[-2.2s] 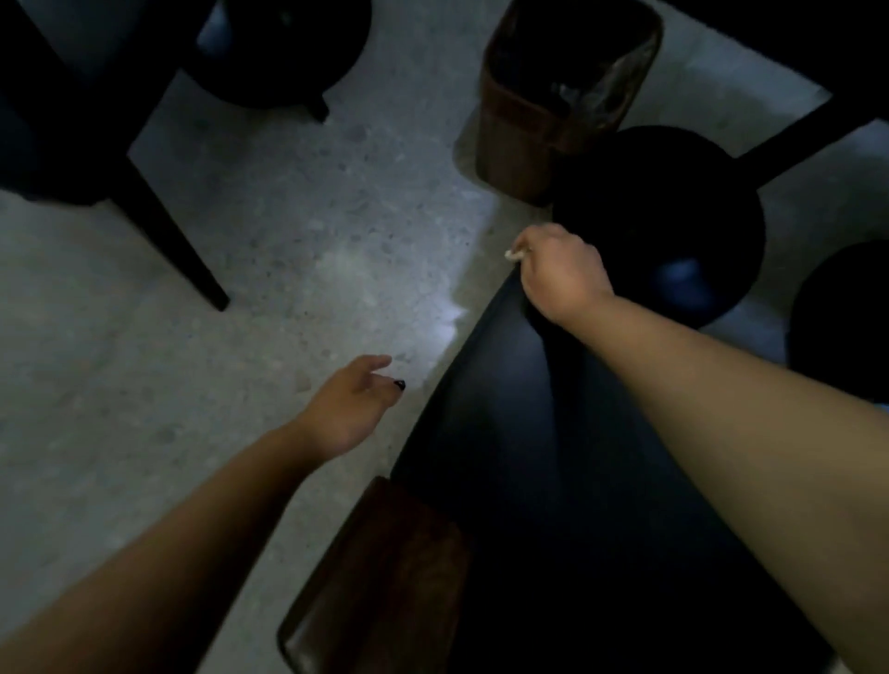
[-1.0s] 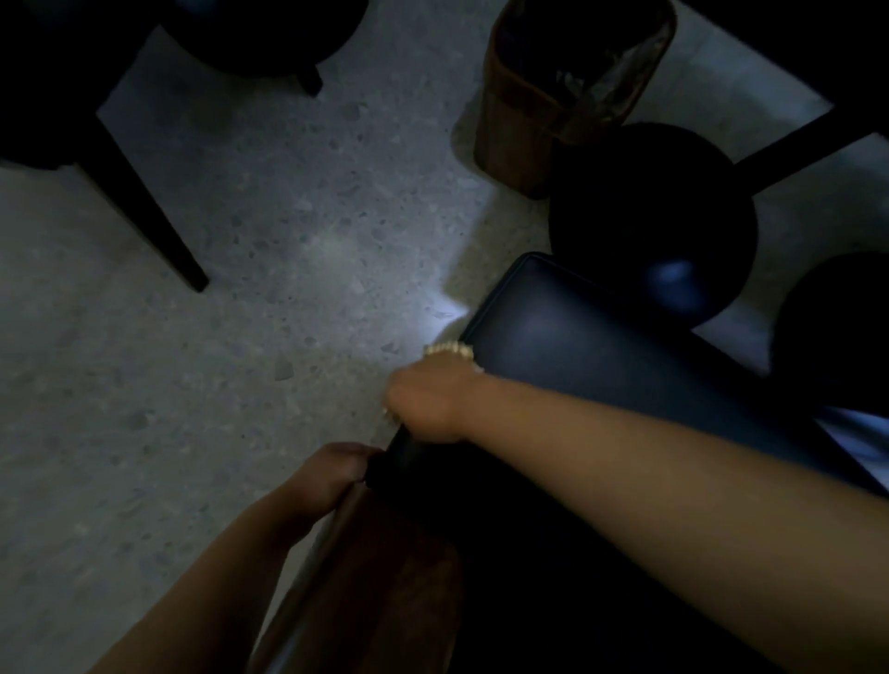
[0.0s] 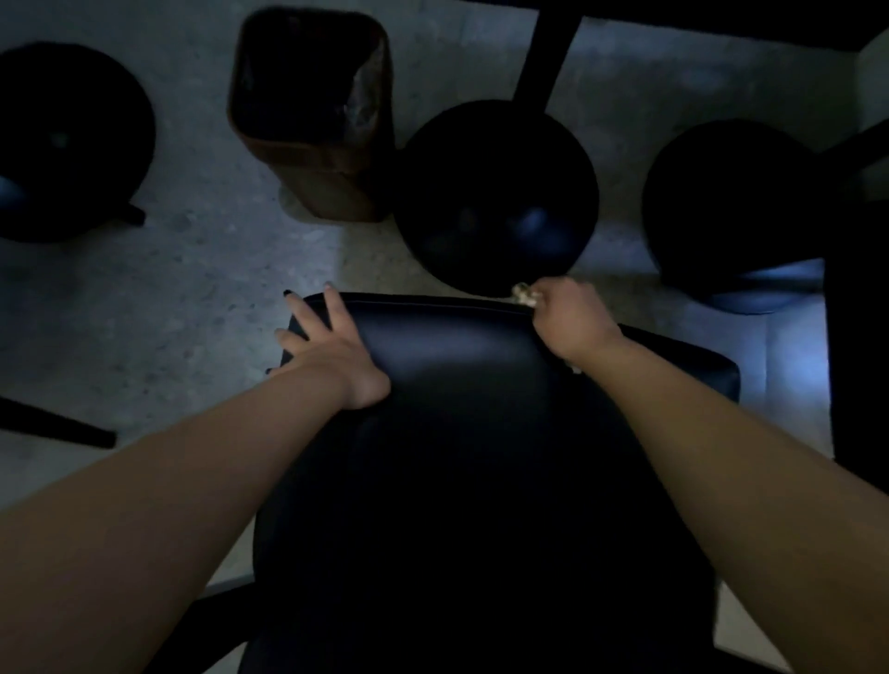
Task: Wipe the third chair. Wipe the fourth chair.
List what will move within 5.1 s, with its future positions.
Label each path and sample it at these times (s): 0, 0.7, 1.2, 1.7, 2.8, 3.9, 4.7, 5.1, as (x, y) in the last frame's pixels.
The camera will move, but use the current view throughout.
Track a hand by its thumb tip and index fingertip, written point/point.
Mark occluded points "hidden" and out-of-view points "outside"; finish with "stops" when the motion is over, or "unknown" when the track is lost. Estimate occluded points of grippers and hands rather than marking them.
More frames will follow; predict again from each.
green and cream checkered cloth: (526, 295) (461, 287) (599, 312) (544, 298) (625, 423) (713, 547) hidden hidden
left hand: (371, 378)/(323, 285) (366, 379)/(284, 304) (358, 381)/(281, 305) (356, 382)/(284, 304) (544, 431)/(535, 354) (570, 560)/(586, 571) unknown
right hand: (550, 303)/(532, 301) (439, 295)/(431, 285) (615, 332)/(584, 312) (559, 310)/(541, 282) (650, 472)/(636, 368) (779, 474)/(809, 462) unknown

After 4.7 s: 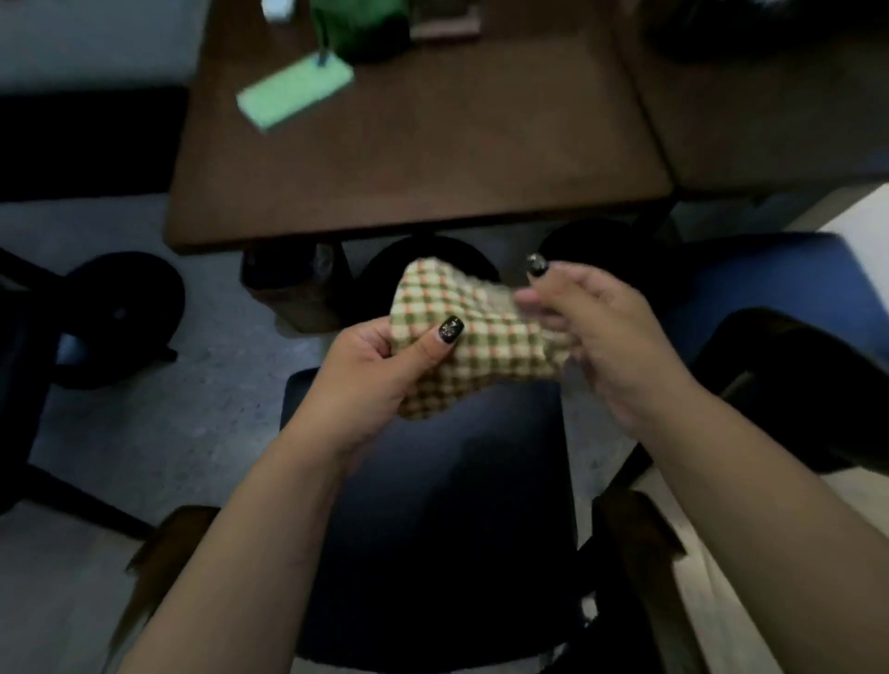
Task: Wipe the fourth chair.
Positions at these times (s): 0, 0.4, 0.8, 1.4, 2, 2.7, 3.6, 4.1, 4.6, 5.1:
green and cream checkered cloth: (469, 338) hidden hidden hidden hidden hidden (294, 396) (382, 362) (330, 375) (333, 392)

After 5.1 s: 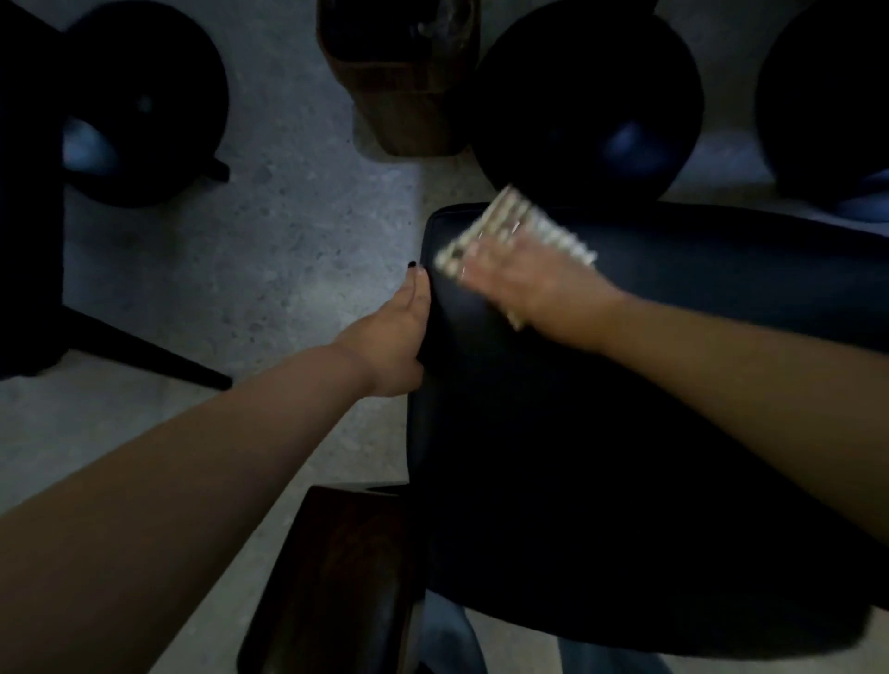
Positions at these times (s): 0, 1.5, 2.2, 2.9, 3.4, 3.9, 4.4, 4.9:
green and cream checkered cloth: (511, 250) (499, 384) (604, 221) (588, 280) (787, 266) (787, 274) outside (572, 285)
left hand: (417, 367)/(420, 264) (417, 386)/(474, 285) (430, 401)/(478, 286) (427, 399)/(478, 285) (484, 374)/(504, 248) (504, 389)/(507, 246) (505, 393)/(505, 246) (506, 396)/(506, 245)
right hand: (513, 289)/(476, 261) (502, 419)/(474, 374) (600, 255)/(596, 188) (597, 316)/(570, 285) (764, 313)/(779, 239) (745, 292)/(793, 231) (865, 293)/outside (543, 317)/(556, 253)

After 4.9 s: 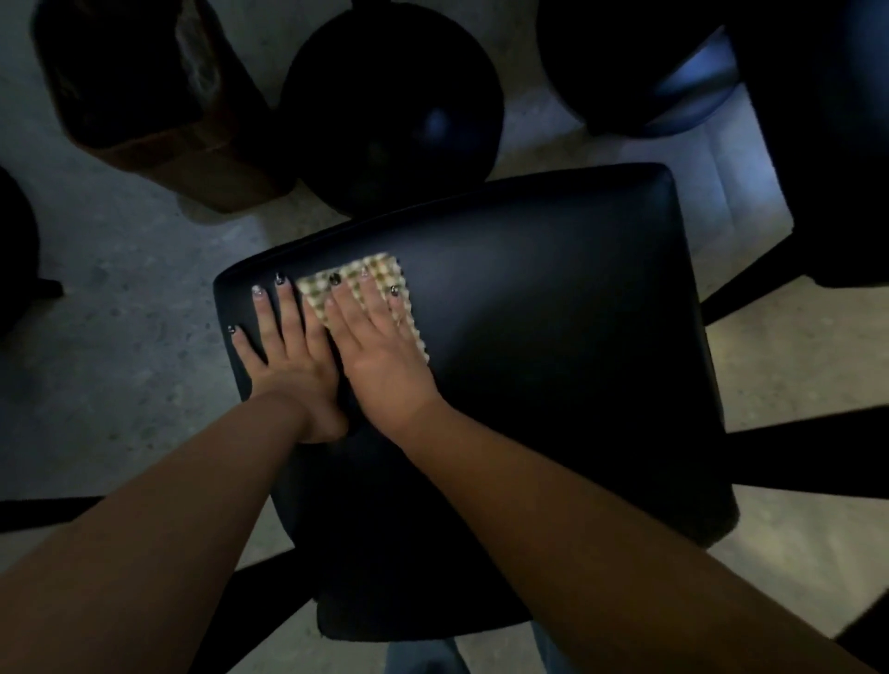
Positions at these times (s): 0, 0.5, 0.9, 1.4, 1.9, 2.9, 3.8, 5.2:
green and cream checkered cloth: (364, 306) (616, 276) (496, 314) (444, 355) (669, 323) (423, 334) (408, 491) (471, 374)
left hand: (353, 429)/(283, 291) (345, 433)/(286, 291) (348, 432)/(288, 290) (353, 419)/(281, 290) (353, 422)/(284, 292) (294, 482)/(311, 343) (291, 475)/(318, 349) (292, 485)/(320, 348)
right hand: (349, 345)/(334, 283) (572, 309)/(610, 243) (506, 360)/(483, 310) (414, 395)/(424, 326) (639, 374)/(663, 308) (431, 363)/(412, 312) (419, 535)/(383, 512) (483, 399)/(449, 378)

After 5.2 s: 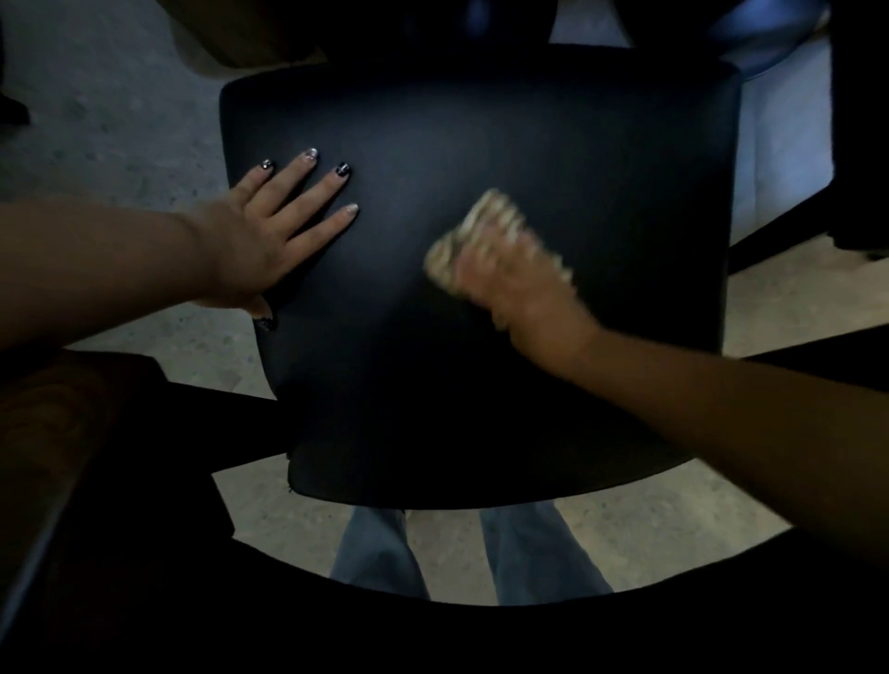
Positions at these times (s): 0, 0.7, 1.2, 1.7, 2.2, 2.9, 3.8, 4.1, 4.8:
green and cream checkered cloth: (489, 253) (643, 228) (670, 422) (549, 431) (708, 327) (478, 374) (457, 367) (514, 341) (665, 233)
left hand: (284, 328)/(340, 176) (313, 334)/(424, 223) (336, 358)/(441, 229) (334, 358)/(445, 230) (342, 358)/(446, 225) stops
right hand: (497, 280)/(463, 256) (632, 284)/(614, 218) (612, 414)/(697, 414) (513, 430)/(576, 411) (658, 355)/(724, 309) (467, 370)/(511, 350) (430, 391)/(450, 339) (515, 364)/(505, 323) (631, 242)/(669, 231)

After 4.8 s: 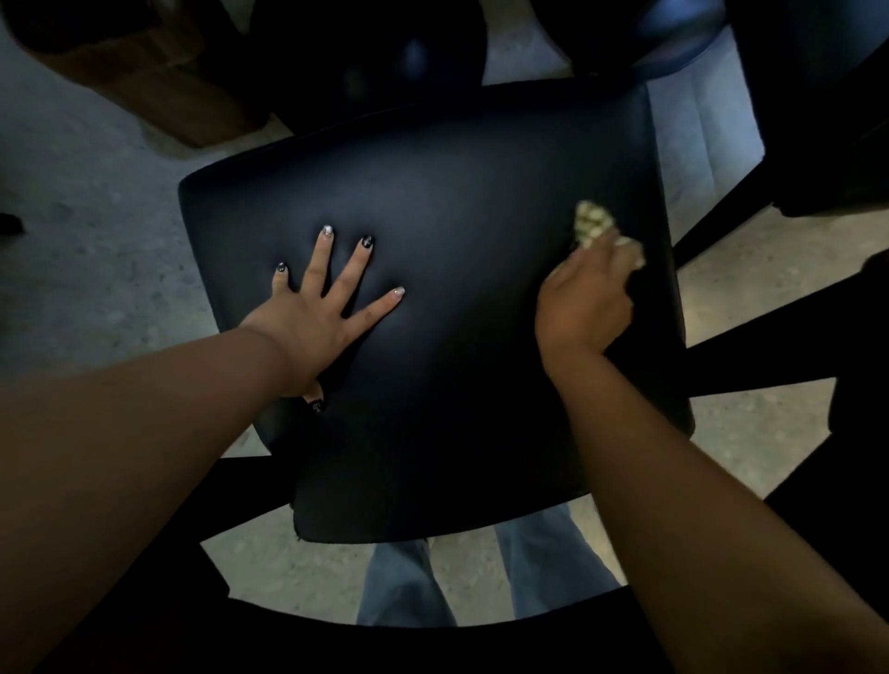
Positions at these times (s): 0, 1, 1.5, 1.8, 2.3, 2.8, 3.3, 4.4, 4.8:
green and cream checkered cloth: (604, 239) (471, 211) (463, 180) (420, 158) (343, 316) (521, 207) (542, 213) (415, 276) hidden
left hand: (323, 408)/(396, 275) (334, 355)/(396, 265) (295, 368)/(259, 226) (296, 362)/(258, 225) (295, 358)/(258, 225) (294, 356)/(258, 225) (293, 356)/(257, 225) (340, 283)/(321, 213) unknown
right hand: (574, 253)/(609, 235) (476, 232)/(479, 216) (445, 209)/(468, 170) (432, 180)/(428, 148) (364, 348)/(344, 315) (506, 233)/(521, 197) (548, 227)/(551, 201) (422, 228)/(435, 217) unknown

